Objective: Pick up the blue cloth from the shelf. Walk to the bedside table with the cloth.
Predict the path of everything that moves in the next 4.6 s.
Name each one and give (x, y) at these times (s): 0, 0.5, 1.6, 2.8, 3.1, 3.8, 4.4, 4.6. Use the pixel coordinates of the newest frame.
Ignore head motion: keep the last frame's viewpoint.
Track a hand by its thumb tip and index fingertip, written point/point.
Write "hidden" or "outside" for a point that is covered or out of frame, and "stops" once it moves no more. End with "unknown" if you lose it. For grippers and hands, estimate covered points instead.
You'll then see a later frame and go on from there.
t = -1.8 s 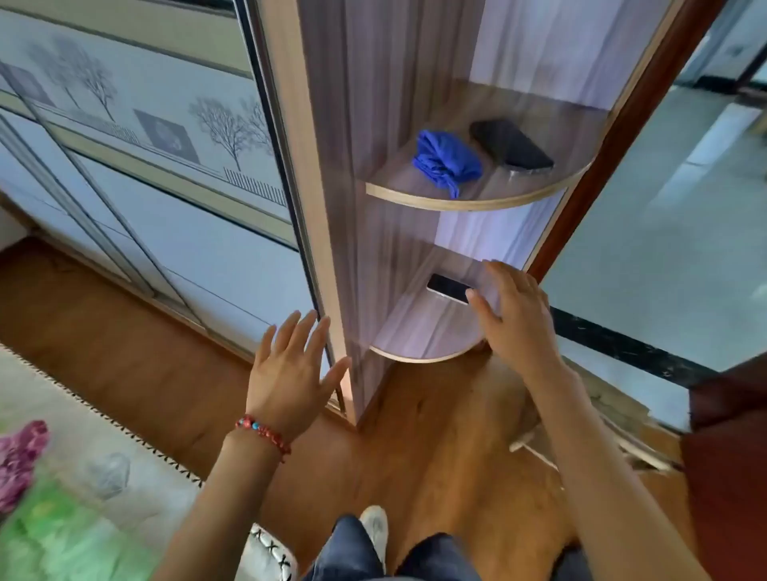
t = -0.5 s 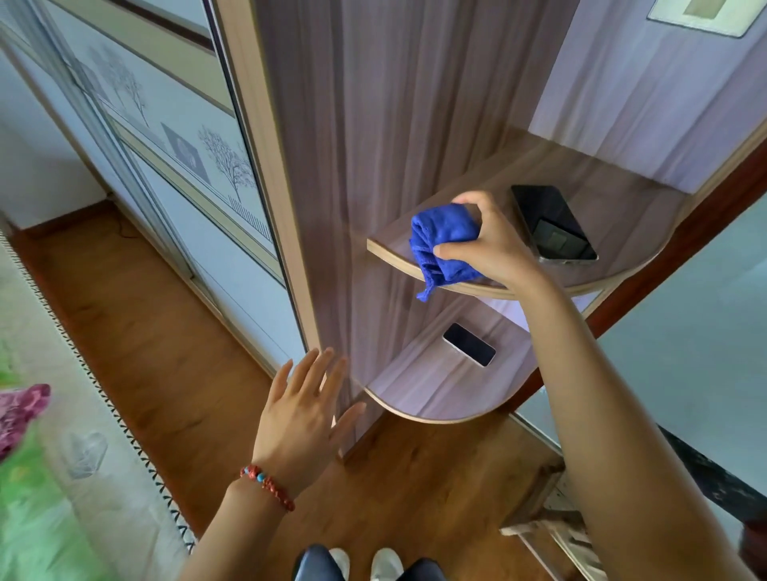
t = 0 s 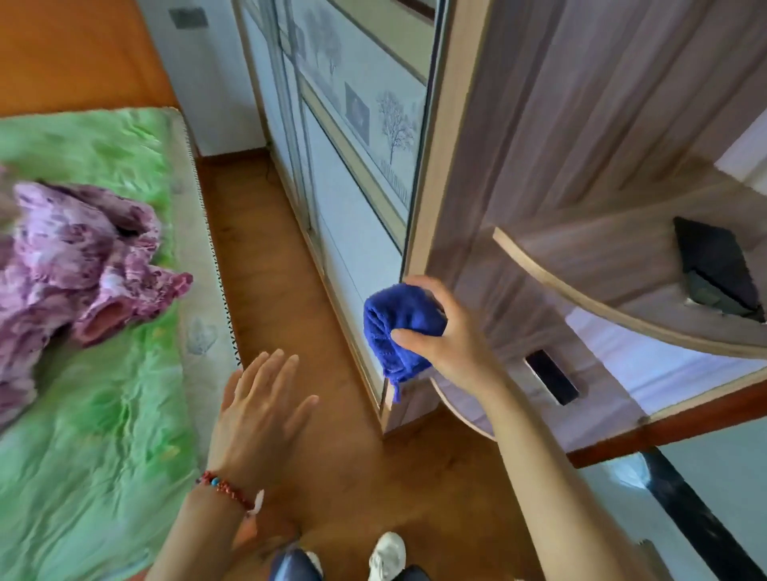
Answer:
blue cloth: (400, 328) (99, 488) hidden hidden hidden hidden hidden hidden
left hand: (316, 384)/(290, 371) outside unknown
right hand: (395, 334)/(400, 282) (105, 489)/(78, 443) unknown

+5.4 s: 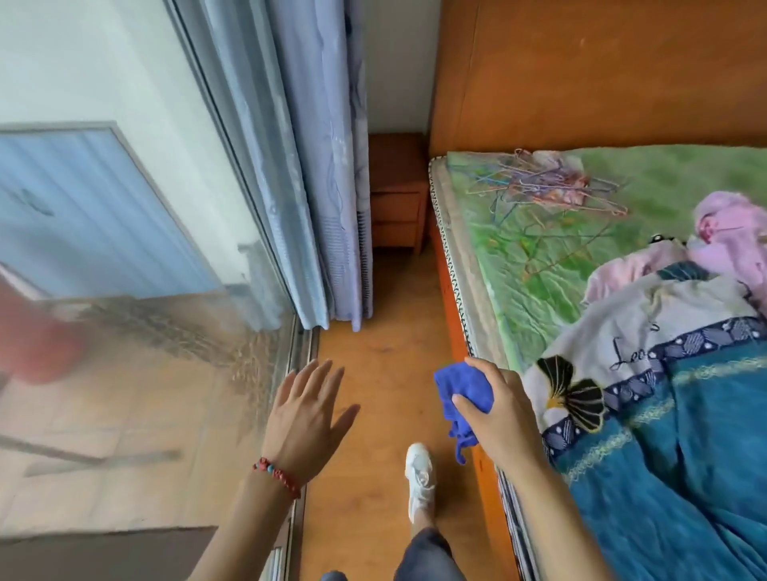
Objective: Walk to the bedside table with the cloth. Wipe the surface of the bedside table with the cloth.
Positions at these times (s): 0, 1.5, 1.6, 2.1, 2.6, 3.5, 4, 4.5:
blue cloth: (463, 397) (417, 99) (414, 98) (400, 108) (391, 153) (390, 157) (393, 149) (410, 136)
left hand: (359, 394)/(338, 379) (389, 102)/(379, 107) (386, 95)/(375, 109) (369, 112)/(359, 125) (368, 149)/(361, 155) (364, 164)/(357, 167) (370, 163)/(363, 163) (378, 163)/(373, 161)
right hand: (459, 395)/(463, 358) (415, 99)/(417, 87) (411, 97)/(413, 86) (398, 108)/(398, 100) (388, 153)/(391, 148) (388, 158)/(391, 153) (392, 149)/(393, 145) (408, 137)/(413, 131)

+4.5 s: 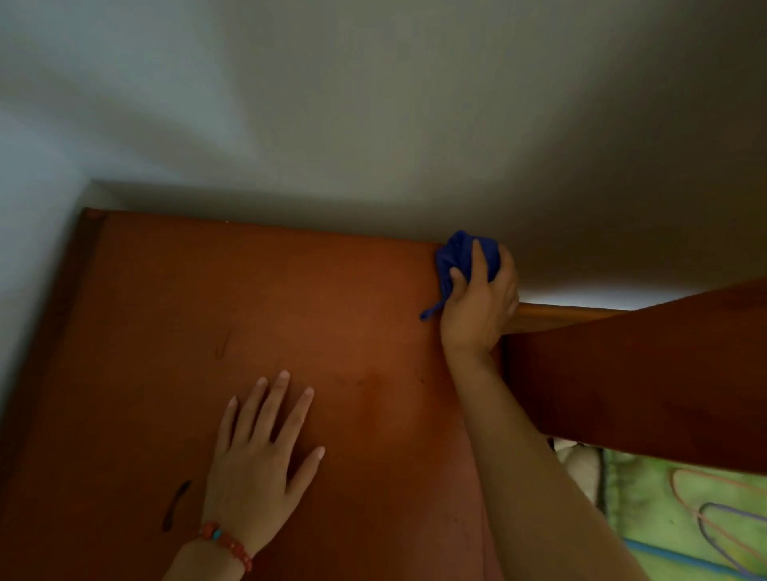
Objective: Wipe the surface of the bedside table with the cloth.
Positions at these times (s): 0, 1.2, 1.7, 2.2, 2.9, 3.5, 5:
blue cloth: (466, 264) (339, 247) (308, 240) (215, 232) (85, 229) (31, 347) (170, 253)
left hand: (321, 440)/(307, 387) (215, 425)/(205, 384) (178, 436)/(172, 387) (106, 455)/(100, 417) (35, 525)/(22, 489) (28, 570)/(9, 529) (130, 522)/(118, 476)
right hand: (458, 270)/(479, 244) (330, 261)/(350, 232) (290, 248)/(316, 222) (199, 250)/(219, 214) (84, 242)/(67, 197) (37, 373)/(19, 332) (171, 274)/(169, 232)

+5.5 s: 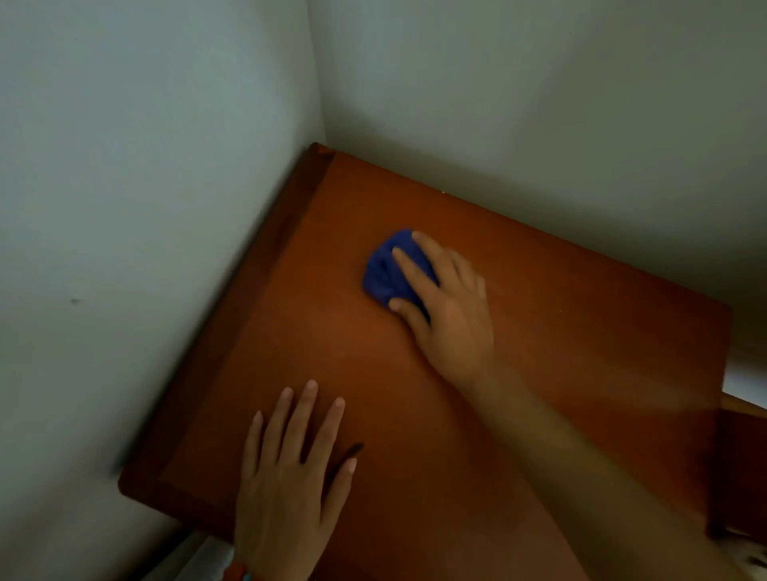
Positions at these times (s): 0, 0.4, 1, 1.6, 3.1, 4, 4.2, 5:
blue cloth: (399, 270) (422, 270) (531, 299) (524, 326) (675, 492) (606, 441) (590, 427) (519, 377)
left hand: (353, 446)/(338, 398) (353, 446)/(338, 399) (382, 441)/(363, 391) (461, 474)/(446, 419) (513, 522)/(502, 455) (384, 495)/(367, 427) (369, 488)/(356, 425) (292, 455)/(289, 397)
right hand: (394, 293)/(400, 246) (409, 286)/(433, 253) (506, 299)/(536, 284) (512, 340)/(532, 309) (662, 493)/(703, 477) (590, 446)/(631, 427) (562, 422)/(605, 414) (486, 375)/(531, 362)

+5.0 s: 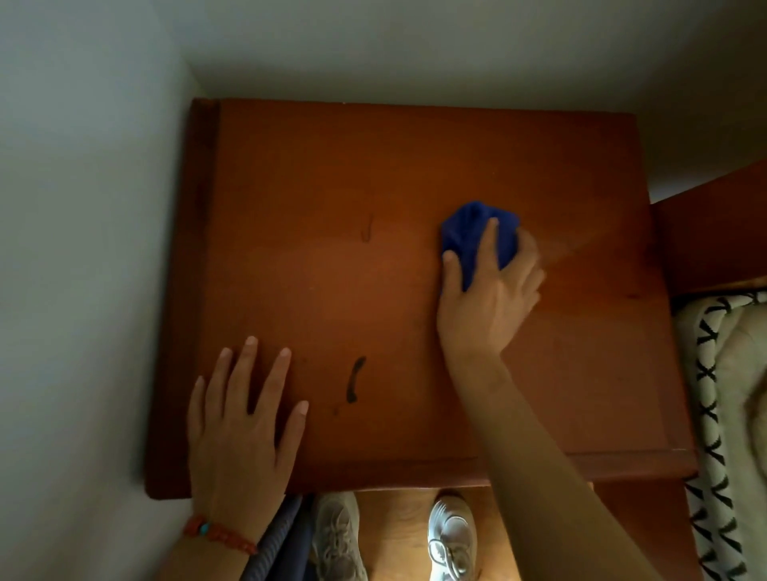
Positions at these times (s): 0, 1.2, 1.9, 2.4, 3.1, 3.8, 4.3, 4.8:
blue cloth: (479, 241) (249, 241) (175, 369) (171, 454) (359, 424) (430, 434) (522, 450) (664, 459)
left hand: (303, 389)/(279, 347) (233, 447)/(199, 405) (218, 516)/(180, 472) outside/(160, 547) (263, 494)/(229, 442) (379, 503)/(360, 443) (456, 503)/(430, 441) (494, 490)/(466, 431)
right hand: (450, 252)/(485, 225) (247, 265)/(246, 216) (182, 392)/(163, 342) (173, 486)/(174, 423) (343, 443)/(365, 397) (414, 451)/(439, 407) (516, 468)/(541, 425) (640, 462)/(676, 432)

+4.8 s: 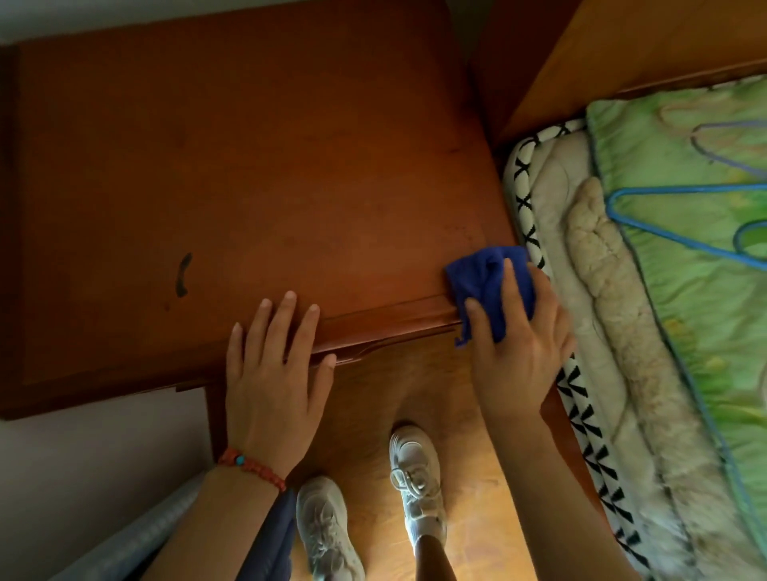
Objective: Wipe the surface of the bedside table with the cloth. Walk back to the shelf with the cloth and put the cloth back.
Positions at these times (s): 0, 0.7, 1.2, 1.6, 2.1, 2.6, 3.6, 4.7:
blue cloth: (489, 287) (473, 226) (381, 233) (366, 230) (398, 218) (399, 223) outside hidden
left hand: (328, 347)/(308, 307) (369, 320)/(353, 277) (295, 312)/(271, 284) (292, 321)/(273, 281) (293, 319)/(275, 283) (299, 321)/(278, 303) (345, 564)/(303, 449) unknown
right hand: (467, 295)/(497, 260) (462, 231)/(481, 201) (380, 252)/(392, 212) (360, 245)/(372, 204) (396, 218)/(412, 184) (401, 208)/(433, 191) (695, 571)/(755, 488) unknown

